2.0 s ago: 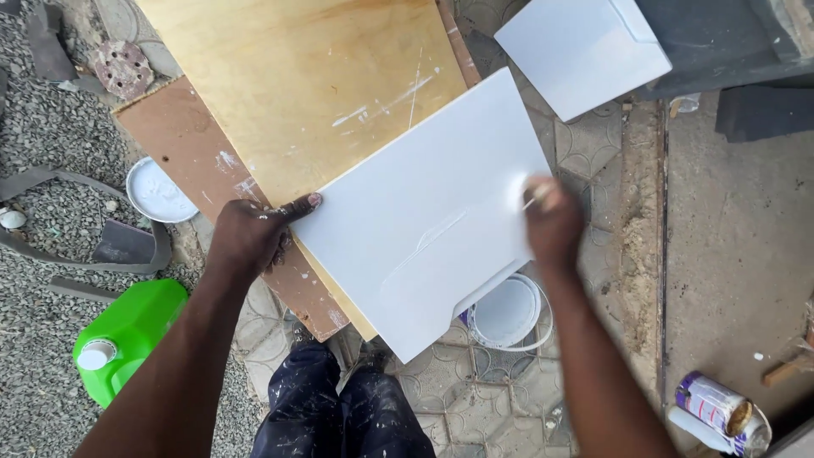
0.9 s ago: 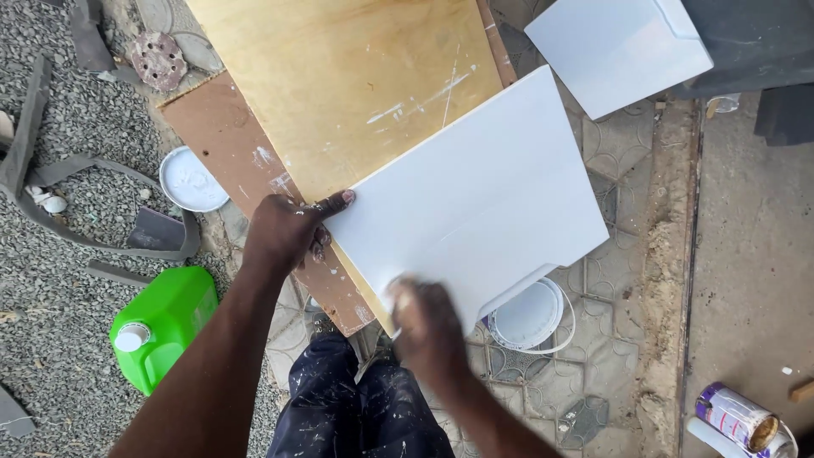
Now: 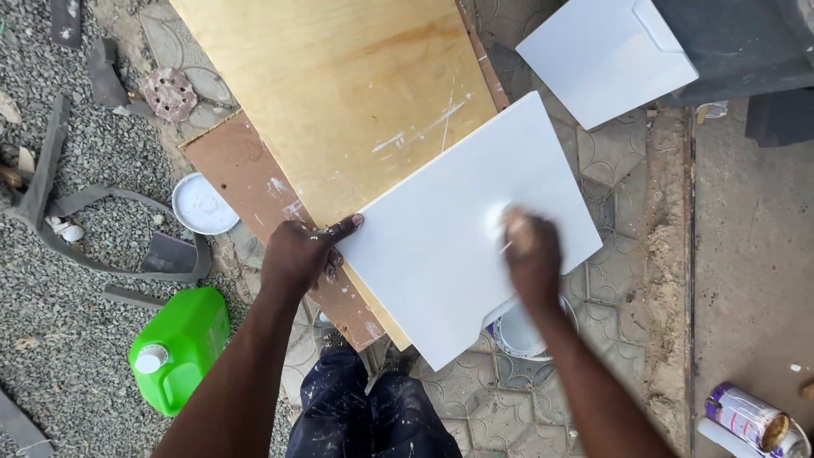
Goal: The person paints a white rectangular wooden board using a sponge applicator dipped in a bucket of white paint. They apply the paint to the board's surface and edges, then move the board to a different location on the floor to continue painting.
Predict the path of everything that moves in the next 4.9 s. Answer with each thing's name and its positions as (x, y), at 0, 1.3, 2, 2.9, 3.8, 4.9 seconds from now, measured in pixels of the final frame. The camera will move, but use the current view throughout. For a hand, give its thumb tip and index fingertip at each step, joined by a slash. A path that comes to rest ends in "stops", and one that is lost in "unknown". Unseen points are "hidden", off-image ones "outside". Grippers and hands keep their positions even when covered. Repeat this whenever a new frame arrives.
white sponge applicator: (505, 223) (461, 228) (453, 226) (611, 252) (562, 50) (547, 318)
left hand: (355, 220)/(333, 261) (354, 218)/(329, 260) (360, 217)/(336, 265) (367, 223)/(343, 275) (360, 224)/(335, 272) (327, 237)/(332, 251)
right hand: (512, 227)/(513, 223) (471, 236)/(466, 229) (464, 235)/(455, 226) (618, 245)/(609, 245) (581, 49)/(582, 46) (561, 324)/(561, 320)

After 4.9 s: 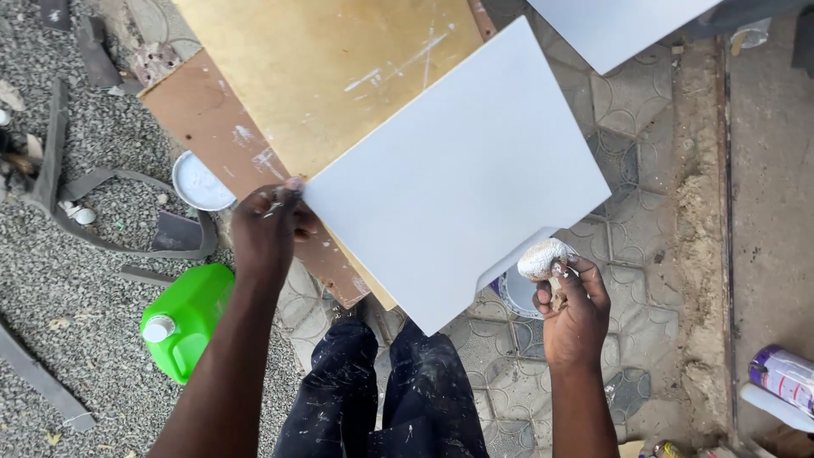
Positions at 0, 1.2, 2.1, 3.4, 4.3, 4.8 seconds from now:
white sponge applicator: (546, 262) (532, 260) (529, 290) (437, 165) (338, 202) (405, 140)
left hand: (296, 182)/(305, 198) (537, 345)/(530, 331) (546, 350)/(542, 341) (282, 127)/(282, 148) (321, 76)/(278, 118) (312, 74)/(284, 114)
right hand: (562, 267)/(562, 263) (525, 260)/(516, 260) (535, 280)/(538, 282) (449, 166)/(445, 155) (348, 226)/(329, 199) (398, 145)/(411, 132)

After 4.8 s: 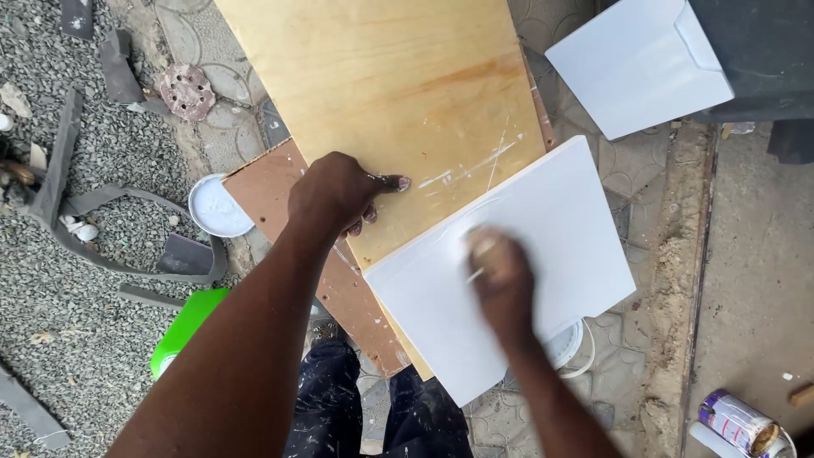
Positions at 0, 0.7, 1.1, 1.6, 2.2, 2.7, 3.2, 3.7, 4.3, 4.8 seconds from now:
white sponge applicator: (473, 243) (560, 184) (441, 250) (565, 155) (364, 330) (548, 180) (502, 217) (416, 263) (571, 185) (362, 320)
right hand: (466, 247)/(479, 235) (547, 185)/(557, 183) (444, 263)/(440, 246) (567, 156)/(564, 151) (374, 332)/(373, 316) (543, 176)/(551, 168) (494, 219)/(502, 213) (415, 279)/(413, 254) (567, 183)/(574, 174) (365, 353)/(364, 318)

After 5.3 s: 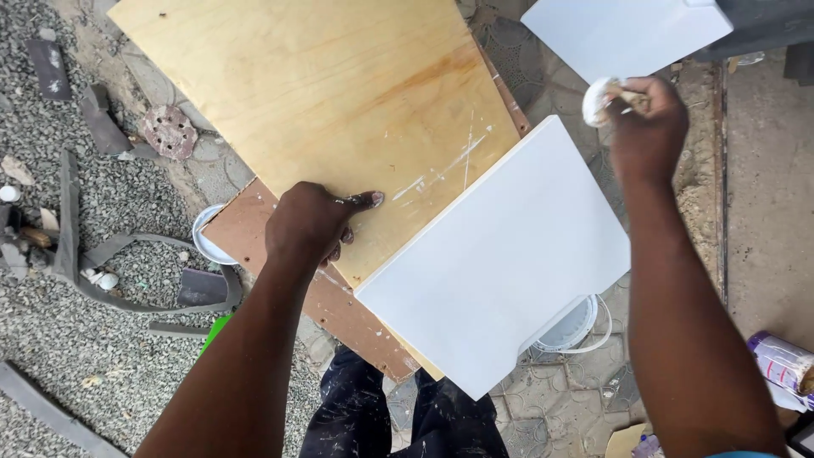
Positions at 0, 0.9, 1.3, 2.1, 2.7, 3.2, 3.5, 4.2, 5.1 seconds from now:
white sponge applicator: (603, 102) (632, 242) (690, 259) (652, 248) (569, 323) (543, 293) (546, 293) (540, 315) (557, 352)
left hand: (383, 194)/(343, 244) (329, 225)/(335, 263) (326, 290)/(345, 289) (309, 297)/(340, 302) (573, 410)/(573, 415) (571, 382)/(558, 383) (564, 385)/(552, 403) (549, 402)/(542, 418) (334, 343)/(313, 345)
right hand: (607, 99)/(620, 86) (657, 245)/(646, 236) (697, 272)/(678, 258) (672, 258)/(644, 249) (573, 320)/(573, 314) (541, 289)/(539, 290) (540, 290)/(538, 288) (551, 312)/(547, 309) (579, 345)/(553, 324)

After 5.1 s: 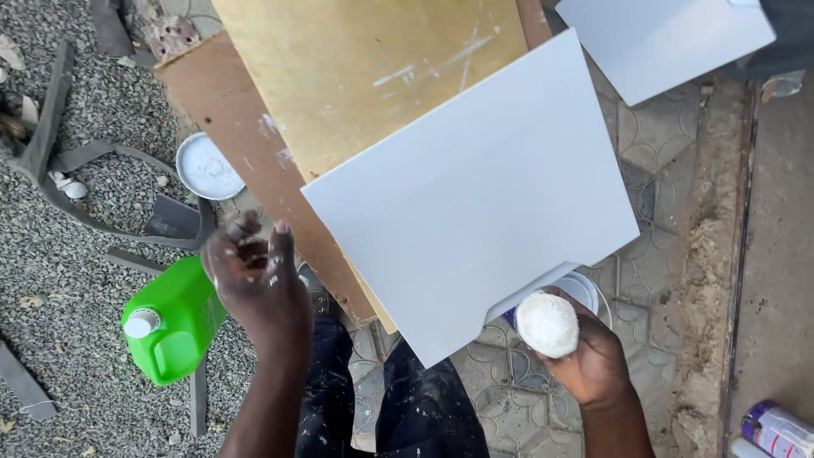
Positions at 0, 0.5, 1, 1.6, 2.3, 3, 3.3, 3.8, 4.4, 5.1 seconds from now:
white sponge applicator: (547, 323) (492, 208) (471, 181) (621, 104) (560, 126) (588, 115) (390, 218) (604, 96) (336, 228) (538, 107)
left hand: (281, 229)/(254, 222) (316, 113)/(286, 151) (297, 125)/(293, 136) (300, 105)/(289, 128) (302, 108)/(287, 125) (321, 111)/(286, 138) (321, 108)/(290, 137) (306, 107)/(286, 129) (325, 110)/(285, 141) (305, 106)/(286, 127)
right hand: (574, 315)/(546, 293) (504, 208)/(501, 196) (464, 182)/(472, 166) (616, 106)/(633, 97) (560, 124)/(573, 112) (587, 117)/(591, 97) (389, 230)/(385, 210) (612, 92)/(621, 78) (343, 245)/(334, 227) (533, 97)/(543, 97)

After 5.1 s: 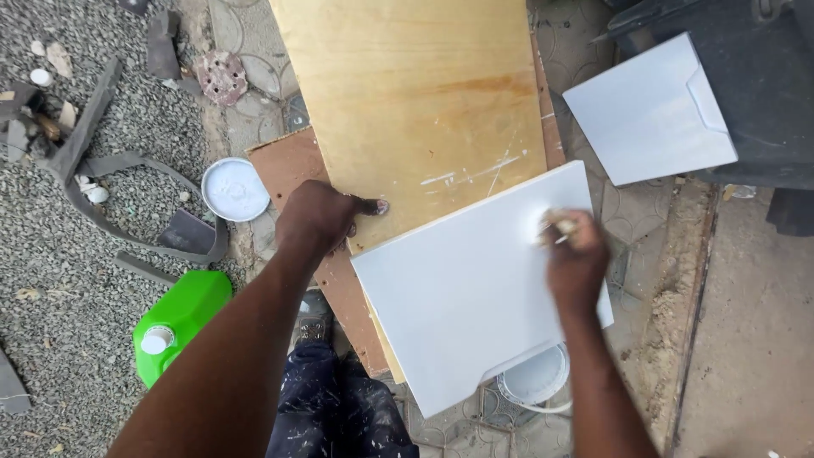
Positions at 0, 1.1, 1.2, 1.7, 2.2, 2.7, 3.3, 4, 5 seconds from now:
white sponge applicator: (549, 226) (571, 187) (522, 209) (346, 331) (339, 390) (441, 419) (539, 409) (532, 423) (527, 443)
left hand: (370, 207)/(349, 217) (383, 207)/(349, 227) (383, 207)/(351, 221) (378, 209)/(349, 228) (377, 212)/(349, 232) (338, 232)/(328, 281) outside/(510, 457) outside outside
right hand: (547, 220)/(554, 218) (574, 183)/(581, 177) (525, 208)/(527, 197) (348, 352)/(344, 333) (341, 403)/(347, 386) (451, 435)/(462, 412) (552, 417)/(546, 406) (548, 434)/(542, 415) (546, 447)/(536, 439)

